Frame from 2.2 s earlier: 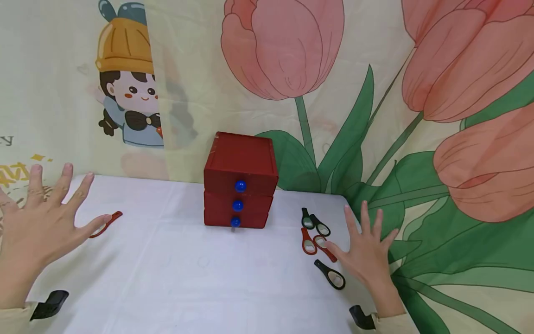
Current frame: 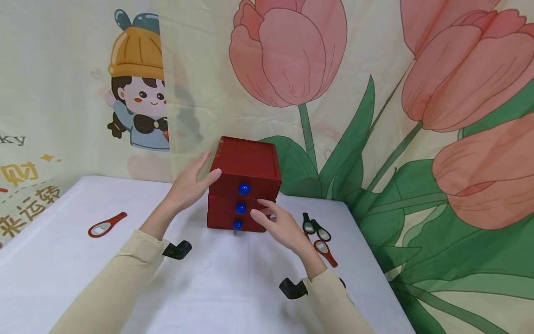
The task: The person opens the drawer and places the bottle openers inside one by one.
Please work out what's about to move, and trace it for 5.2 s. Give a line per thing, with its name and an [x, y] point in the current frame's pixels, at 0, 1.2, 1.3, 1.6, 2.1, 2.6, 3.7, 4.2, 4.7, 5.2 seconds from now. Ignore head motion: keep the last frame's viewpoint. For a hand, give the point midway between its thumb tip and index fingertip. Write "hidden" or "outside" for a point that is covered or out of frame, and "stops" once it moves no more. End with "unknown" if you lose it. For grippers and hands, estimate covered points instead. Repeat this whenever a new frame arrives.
red top drawer with blue knob: [244, 186] [244, 186] [244, 186] [243, 187] [243, 188] [243, 192] [243, 202] [243, 205] stops
right hand: [252, 207] [238, 191] [237, 191] [237, 189] [238, 190] [238, 197] [236, 214] [236, 219] [236, 222] [235, 225]

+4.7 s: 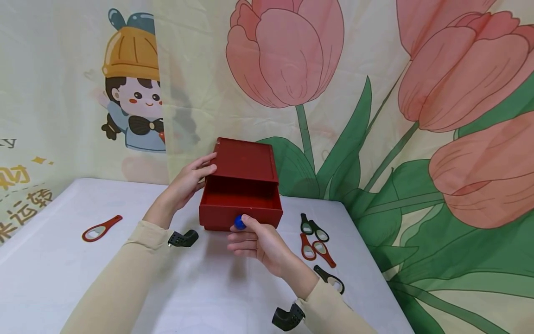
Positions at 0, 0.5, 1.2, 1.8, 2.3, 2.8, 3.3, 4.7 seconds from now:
black bottle opener: [330, 280] [330, 280] [330, 280] [330, 280] [330, 280] [329, 277] [326, 278] [317, 208]
right hand: [234, 224] [233, 227] [267, 240] [312, 252] [321, 271] [321, 281] [319, 282] [309, 208]

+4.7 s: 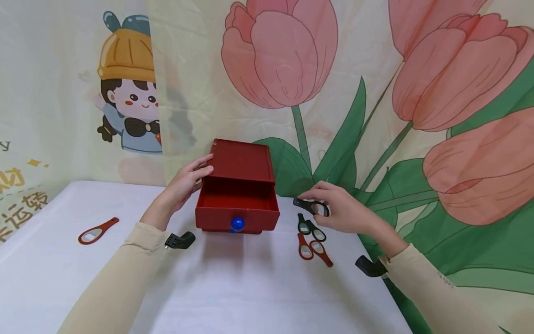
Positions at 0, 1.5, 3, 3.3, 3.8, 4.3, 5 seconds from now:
black bottle opener: [312, 207] [238, 192] [221, 202] [226, 206] stops
right hand: [305, 207] [233, 194] [210, 210] [218, 204] [263, 190] [302, 204] [321, 234]

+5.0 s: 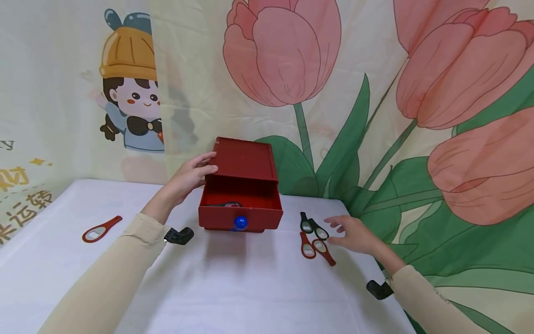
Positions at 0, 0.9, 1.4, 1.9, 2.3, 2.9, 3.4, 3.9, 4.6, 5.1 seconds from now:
red bottle opener: [323, 250] [323, 250] [323, 249] [323, 248] [324, 249] [324, 248] [323, 231] [305, 202] [266, 188] [254, 188]
right hand: [324, 233] [323, 249] [321, 251] [317, 249] [318, 252] [318, 251] [318, 232] [299, 204] [261, 191] [249, 191]

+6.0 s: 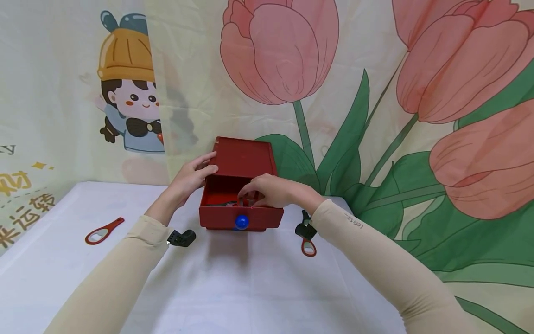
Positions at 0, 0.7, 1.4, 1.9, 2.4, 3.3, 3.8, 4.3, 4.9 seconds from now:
right hand: [243, 205] [243, 206] [259, 192] [283, 189] [292, 214] [253, 237] [240, 227] [234, 222] [235, 213]

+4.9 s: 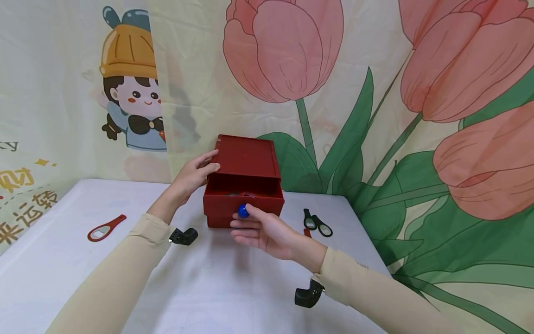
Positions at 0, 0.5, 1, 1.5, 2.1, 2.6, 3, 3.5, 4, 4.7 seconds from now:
red top drawer with blue knob: [243, 200] [243, 193] [243, 189] stops
right hand: [238, 211] [238, 201] [238, 192] [238, 190] [238, 188] [238, 188] [240, 191] [254, 199] [253, 208] [240, 211]

